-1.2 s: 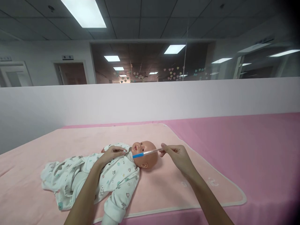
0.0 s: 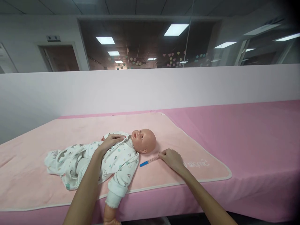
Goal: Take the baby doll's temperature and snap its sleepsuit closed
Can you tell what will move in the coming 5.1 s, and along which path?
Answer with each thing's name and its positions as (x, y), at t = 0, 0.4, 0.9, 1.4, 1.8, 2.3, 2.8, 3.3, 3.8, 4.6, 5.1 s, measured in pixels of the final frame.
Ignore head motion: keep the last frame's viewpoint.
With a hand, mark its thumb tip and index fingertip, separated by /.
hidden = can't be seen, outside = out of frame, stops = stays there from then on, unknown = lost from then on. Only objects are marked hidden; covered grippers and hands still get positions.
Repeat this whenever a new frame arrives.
left hand: (125, 138)/(126, 137) (125, 138)/(126, 137) (123, 136)/(125, 135) (124, 137)/(126, 137) (122, 139)/(124, 140) (122, 142)/(125, 141) (120, 143)/(121, 142) (121, 141)/(123, 140) (120, 142)/(123, 140) (110, 145)/(111, 146) (110, 146)/(113, 143)
right hand: (162, 154)/(165, 161) (163, 152)/(164, 159) (122, 143)/(119, 143) (126, 140)/(122, 138) (125, 141)/(120, 139) (125, 140)/(121, 139) (126, 141)/(120, 139) (122, 144)/(117, 141) (118, 145)/(113, 142) (112, 146)/(110, 146) (111, 145)/(110, 145)

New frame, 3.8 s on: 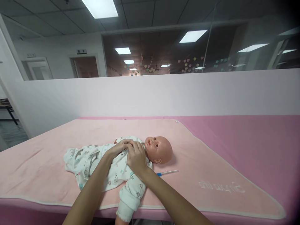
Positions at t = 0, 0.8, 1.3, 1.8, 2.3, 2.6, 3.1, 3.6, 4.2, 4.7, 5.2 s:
left hand: (132, 148)/(135, 146) (123, 150)/(123, 151) (122, 151)/(125, 148) (120, 154)/(124, 148) (122, 150)/(125, 146) (121, 155)/(126, 146) (121, 156)/(128, 145) stops
right hand: (130, 151)/(125, 147) (124, 152)/(122, 151) (123, 150)/(122, 150) (124, 149)/(123, 149) (125, 150)/(123, 150) (126, 152)/(124, 152) (127, 153)/(125, 153) (127, 153)/(124, 153) (126, 151)/(122, 150) stops

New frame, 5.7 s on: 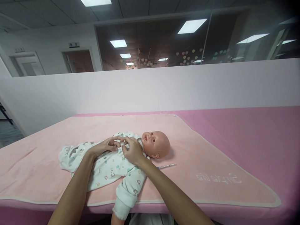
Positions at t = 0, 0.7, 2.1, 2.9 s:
left hand: (118, 149)/(125, 139) (122, 151)/(123, 150) (104, 157)/(108, 151) (106, 158)/(108, 153)
right hand: (125, 145)/(121, 142) (126, 143)/(123, 138) (109, 153)/(111, 153) (111, 152)/(112, 153)

